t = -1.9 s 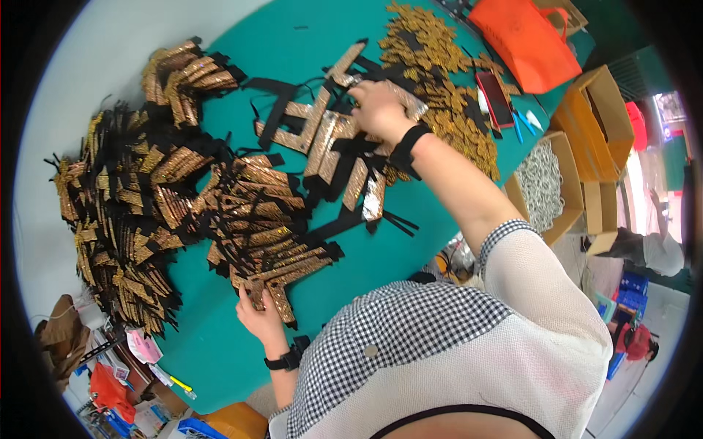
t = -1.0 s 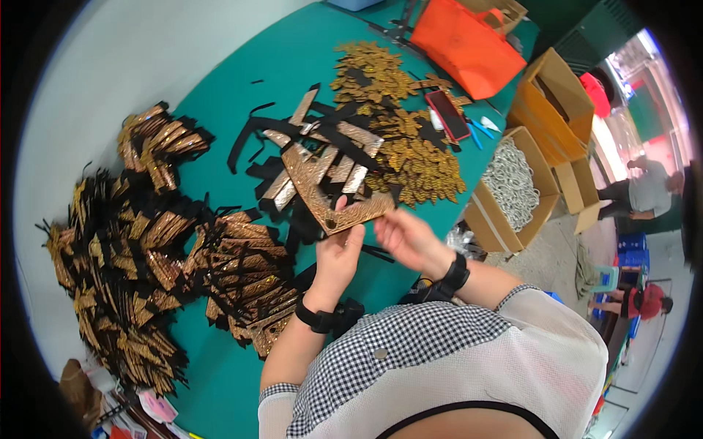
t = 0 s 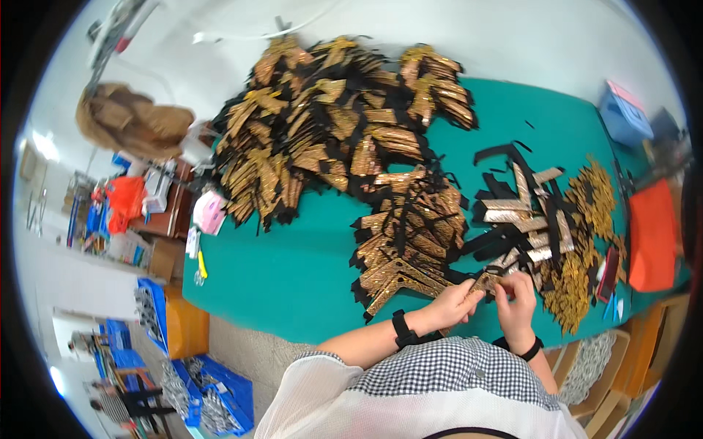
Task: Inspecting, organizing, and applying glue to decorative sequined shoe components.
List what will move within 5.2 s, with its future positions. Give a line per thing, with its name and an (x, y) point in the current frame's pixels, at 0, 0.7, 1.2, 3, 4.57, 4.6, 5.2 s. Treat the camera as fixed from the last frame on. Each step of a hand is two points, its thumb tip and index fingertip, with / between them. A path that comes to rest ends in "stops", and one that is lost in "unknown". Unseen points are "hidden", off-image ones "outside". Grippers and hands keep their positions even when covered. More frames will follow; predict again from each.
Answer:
V-shaped sequined shoe strap: (485, 282) (492, 248) (383, 290) (399, 285) stops
V-shaped sequined shoe strap: (516, 206) (516, 206) (516, 206) (496, 245) (443, 255) (445, 256) (460, 291)
clear plastic film: hidden (474, 317) (546, 357) hidden hidden hidden hidden
left hand: (481, 293)/(481, 295) (472, 247)/(470, 251) (373, 286)/(363, 274) (499, 255)/(508, 239) (452, 260)/(457, 263) (454, 261)/(460, 265) (457, 292)/(466, 281)
right hand: (499, 288)/(505, 280) (488, 337)/(493, 336) (553, 356)/(555, 356) (516, 296)/(526, 277) (550, 352)/(554, 352) (552, 354)/(557, 355) (507, 247)/(499, 245)

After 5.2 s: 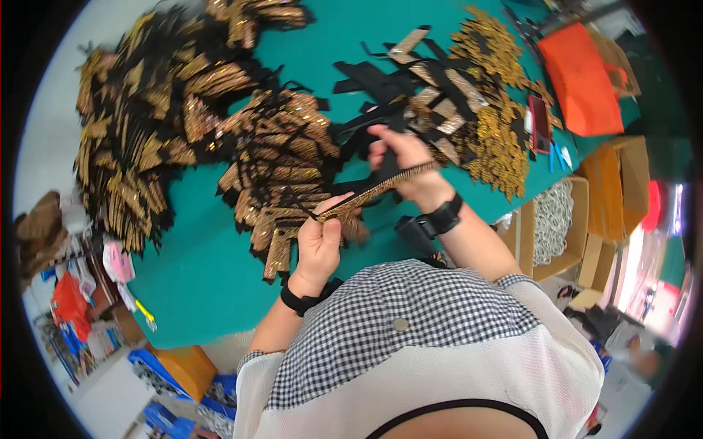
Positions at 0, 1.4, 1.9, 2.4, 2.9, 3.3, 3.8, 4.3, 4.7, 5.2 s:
V-shaped sequined shoe strap: (357, 202) (326, 127) (321, 157) (358, 150) (392, 128) (304, 205) (313, 230) hidden hidden hidden
V-shaped sequined shoe strap: (384, 148) (383, 176) (439, 139) (397, 161) (410, 139) (516, 108) (453, 148) (392, 148) (346, 129) (391, 143)
left hand: (335, 219)/(345, 197) (339, 147)/(344, 151) (311, 166)/(308, 141) (362, 184)/(352, 154) (374, 161)/(359, 141) (281, 236)/(278, 206) (310, 234)/(299, 218) (422, 182)/(413, 157) (348, 132)/(370, 130) (387, 155)/(406, 154)
right hand: (384, 132)/(375, 133) (393, 222)/(401, 190) (431, 179)/(444, 157) (379, 187)/(398, 145) (397, 169)/(411, 139) (497, 137)/(507, 120) (435, 168)/(447, 145) (401, 194)/(414, 160) (447, 188)/(451, 145) (403, 185)/(407, 158)

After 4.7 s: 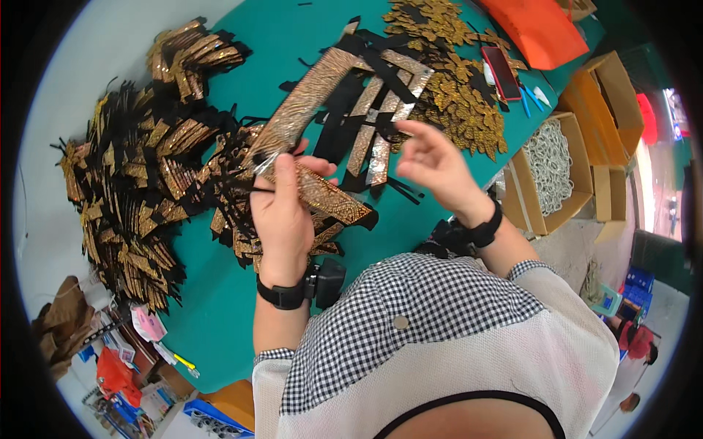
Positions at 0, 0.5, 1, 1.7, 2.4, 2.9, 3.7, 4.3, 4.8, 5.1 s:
V-shaped sequined shoe strap: (280, 154) (332, 149) (353, 141) (293, 261) (299, 275) (296, 269) hidden hidden hidden hidden
V-shaped sequined shoe strap: (417, 74) (417, 74) (417, 74) (417, 74) (417, 74) (410, 72) (399, 153) (347, 201) (310, 271) (298, 273)
clear plastic film: hidden hidden hidden hidden hidden hidden hidden (384, 251) (501, 185) hidden
left hand: (280, 157)/(305, 145) (332, 161)/(355, 152) (351, 153)/(347, 155) (271, 266)/(279, 269) (286, 282)/(280, 287) (292, 278)/(287, 292) (395, 174)/(390, 162) (327, 206)/(336, 206) (312, 282)/(298, 273) (292, 281)/(279, 285)
right hand: (402, 172)/(396, 128) (356, 184)/(351, 158) (368, 180)/(372, 176) (511, 184)/(509, 179) (528, 168)/(527, 167) (413, 71)/(430, 65) (412, 158)/(412, 136) (411, 245)/(411, 242) (514, 178)/(515, 172) (504, 172)/(513, 167)

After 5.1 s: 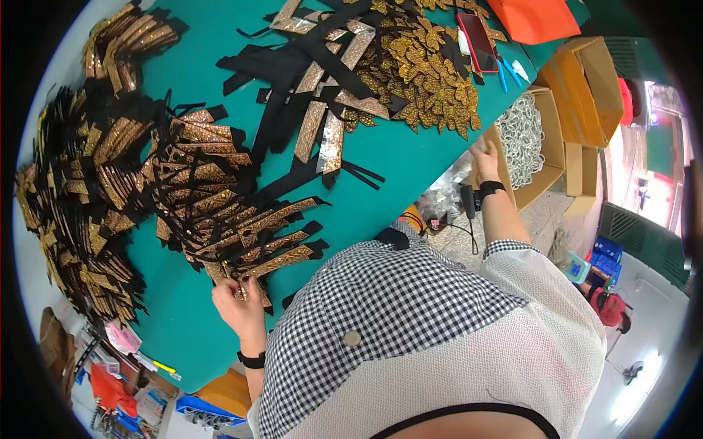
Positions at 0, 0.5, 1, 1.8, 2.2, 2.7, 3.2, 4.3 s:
V-shaped sequined shoe strap: (255, 271) (291, 256) (291, 256) hidden hidden hidden hidden hidden
V-shaped sequined shoe strap: (323, 53) (321, 51) (329, 92) (327, 166) (274, 208) (256, 262) (261, 269) (243, 294)
V-shaped sequined shoe strap: (285, 19) (285, 19) (285, 19) (285, 19) (285, 19) (285, 19) (291, 19) (295, 209)
clear plastic film: hidden hidden hidden (328, 202) (464, 172) hidden hidden hidden
left hand: (249, 282)/(237, 288) (275, 208)/(268, 209) (280, 123)/(255, 78) (297, 164)/(317, 169) (253, 213)/(258, 205) (247, 275)/(230, 278) (247, 287)/(233, 290) (278, 196)/(312, 201)
right hand: (474, 146)/(483, 141) (326, 70)/(339, 52) (398, 118)/(388, 86) (359, 206)/(361, 203) (468, 176)/(471, 174) (489, 147)/(500, 152) (325, 37)/(325, 35) (316, 218)/(310, 215)

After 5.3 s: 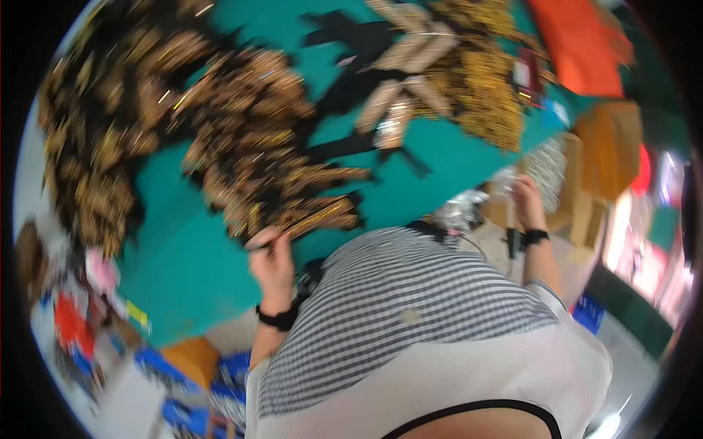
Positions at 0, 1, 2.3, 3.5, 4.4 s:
V-shaped sequined shoe strap: (297, 225) (287, 235) (267, 207) hidden hidden
V-shaped sequined shoe strap: (398, 90) (398, 90) (398, 90) (369, 118) (287, 237)
left hand: (281, 236)/(278, 235) (299, 256)/(259, 233) (275, 235)/(227, 226) (378, 134)/(385, 130) (277, 239)/(274, 229)
right hand: (516, 183)/(517, 181) (511, 174)/(508, 178) (517, 116)/(520, 119) (412, 144)/(416, 134) (495, 170)/(508, 173)

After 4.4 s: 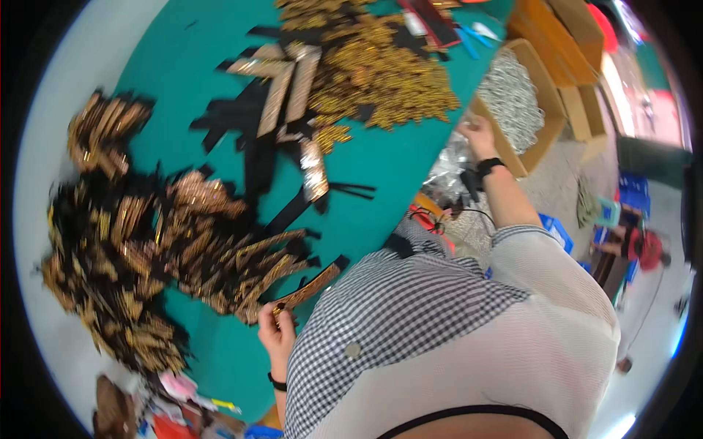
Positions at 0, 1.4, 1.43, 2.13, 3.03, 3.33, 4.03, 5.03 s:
V-shaped sequined shoe strap: (279, 74) (284, 212) (281, 226) (292, 252) (275, 297) (280, 291) (270, 298) hidden
V-shaped sequined shoe strap: (306, 60) (306, 60) (306, 60) (306, 60) (306, 60) (306, 60) (277, 44) (256, 220)
left hand: (280, 309)/(275, 302) (251, 241)/(214, 222) (257, 235)/(225, 211) (263, 244)/(305, 244) (258, 305)/(258, 300) (267, 294)/(260, 300) (265, 308)/(264, 312) (245, 233)/(262, 233)
right hand: (460, 127)/(476, 120) (336, 186)/(311, 175) (345, 193)/(320, 190) (315, 240)/(310, 230) (446, 126)/(448, 125) (514, 115)/(521, 115) (292, 78)/(308, 76) (346, 272)/(347, 268)

